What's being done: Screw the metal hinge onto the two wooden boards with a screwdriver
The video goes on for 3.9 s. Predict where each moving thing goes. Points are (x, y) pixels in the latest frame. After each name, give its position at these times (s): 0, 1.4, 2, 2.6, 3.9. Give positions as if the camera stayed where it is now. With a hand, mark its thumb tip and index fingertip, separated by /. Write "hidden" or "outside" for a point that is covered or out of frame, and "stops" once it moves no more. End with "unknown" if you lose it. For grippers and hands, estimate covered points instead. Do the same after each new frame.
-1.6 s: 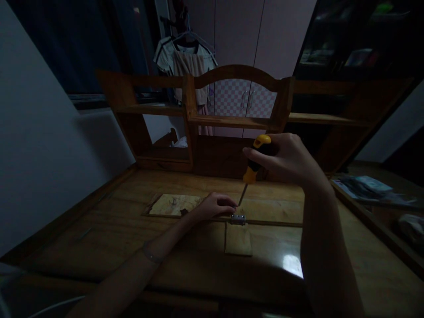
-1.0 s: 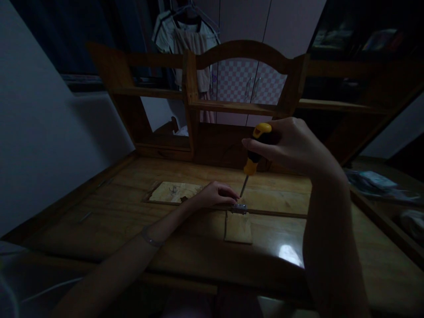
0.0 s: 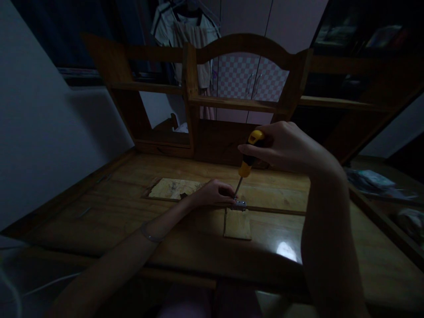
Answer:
left hand: (237, 203)/(238, 199) (235, 204)/(236, 200) (235, 203)/(237, 200) (234, 202)/(237, 200) (214, 173)/(220, 174)
right hand: (242, 149)/(262, 155) (244, 156)/(242, 153) (242, 153)/(242, 154) (244, 155)/(242, 156) (238, 158)/(239, 147)

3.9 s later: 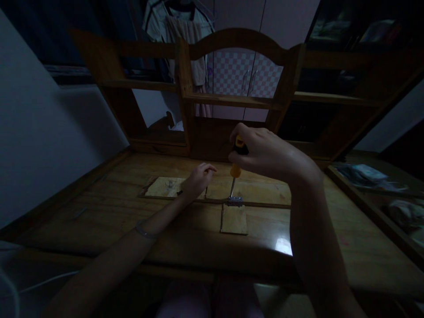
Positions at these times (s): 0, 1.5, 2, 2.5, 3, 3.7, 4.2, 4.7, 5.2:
left hand: (211, 170)/(216, 172) (207, 172)/(212, 174) (207, 172)/(212, 175) (207, 172)/(213, 175) (206, 172)/(213, 174) (208, 172)/(214, 173) (211, 171)/(216, 172) (226, 189)/(232, 187) (225, 189)/(232, 189)
right hand: (232, 154)/(233, 143) (234, 149)/(235, 145) (233, 152)/(235, 145) (234, 152)/(236, 143) (234, 148)/(238, 144) (234, 144)/(237, 143) (235, 141)/(235, 143) (237, 138)/(243, 145) (239, 135)/(245, 149)

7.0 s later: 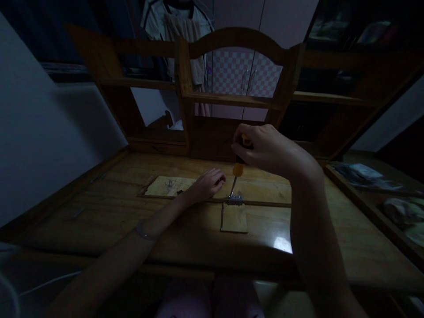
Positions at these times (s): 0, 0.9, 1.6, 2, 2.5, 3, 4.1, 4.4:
left hand: (223, 182)/(225, 183) (225, 184)/(230, 180) (225, 184)/(230, 180) (225, 183)/(230, 180) (225, 183)/(230, 180) (230, 191)/(231, 181) (230, 195)/(234, 182) (230, 197)/(235, 181)

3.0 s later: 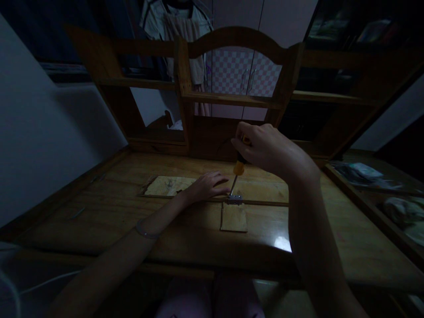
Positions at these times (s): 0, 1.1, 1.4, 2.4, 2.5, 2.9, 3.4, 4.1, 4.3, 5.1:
right hand: (236, 140)/(239, 143) (236, 141)/(240, 144) (237, 141)/(240, 143) (236, 150)/(236, 147) (236, 150)/(235, 148) (237, 143)/(240, 146) (234, 148)/(235, 146) (233, 149)/(232, 149) (234, 147)/(232, 149) (230, 149)/(236, 148)

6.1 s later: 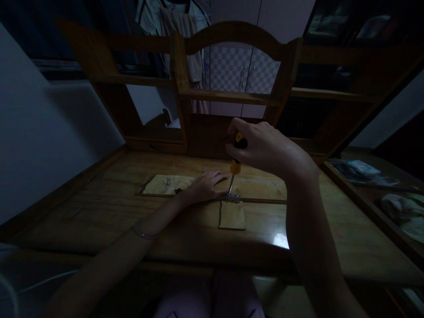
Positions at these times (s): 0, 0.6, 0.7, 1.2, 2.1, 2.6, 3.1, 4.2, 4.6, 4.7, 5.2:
left hand: (230, 191)/(230, 178) (230, 192)/(230, 179) (230, 192)/(230, 179) (229, 191)/(230, 179) (229, 190)/(230, 179) (228, 190)/(230, 178) (229, 190)/(231, 179) (229, 190)/(230, 179) (227, 183)/(229, 180) (226, 181)/(229, 178) (222, 182)/(222, 187)

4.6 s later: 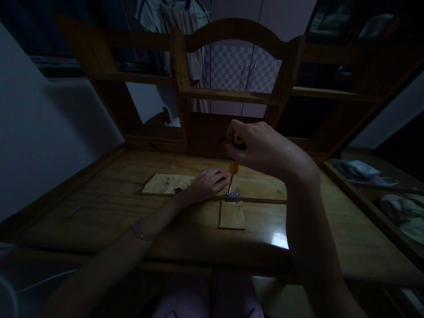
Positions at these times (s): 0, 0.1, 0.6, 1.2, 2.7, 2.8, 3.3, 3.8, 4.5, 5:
left hand: (227, 183)/(229, 180) (226, 180)/(229, 178) (222, 181)/(222, 187) (218, 183)/(219, 188) (225, 194)/(225, 192) stops
right hand: (232, 146)/(231, 143) (232, 145)/(233, 142) (233, 142)/(238, 138) (231, 149)/(231, 141) (231, 148)/(229, 143) (230, 144)/(230, 141) (233, 137)/(232, 140) (231, 140)/(228, 138) stops

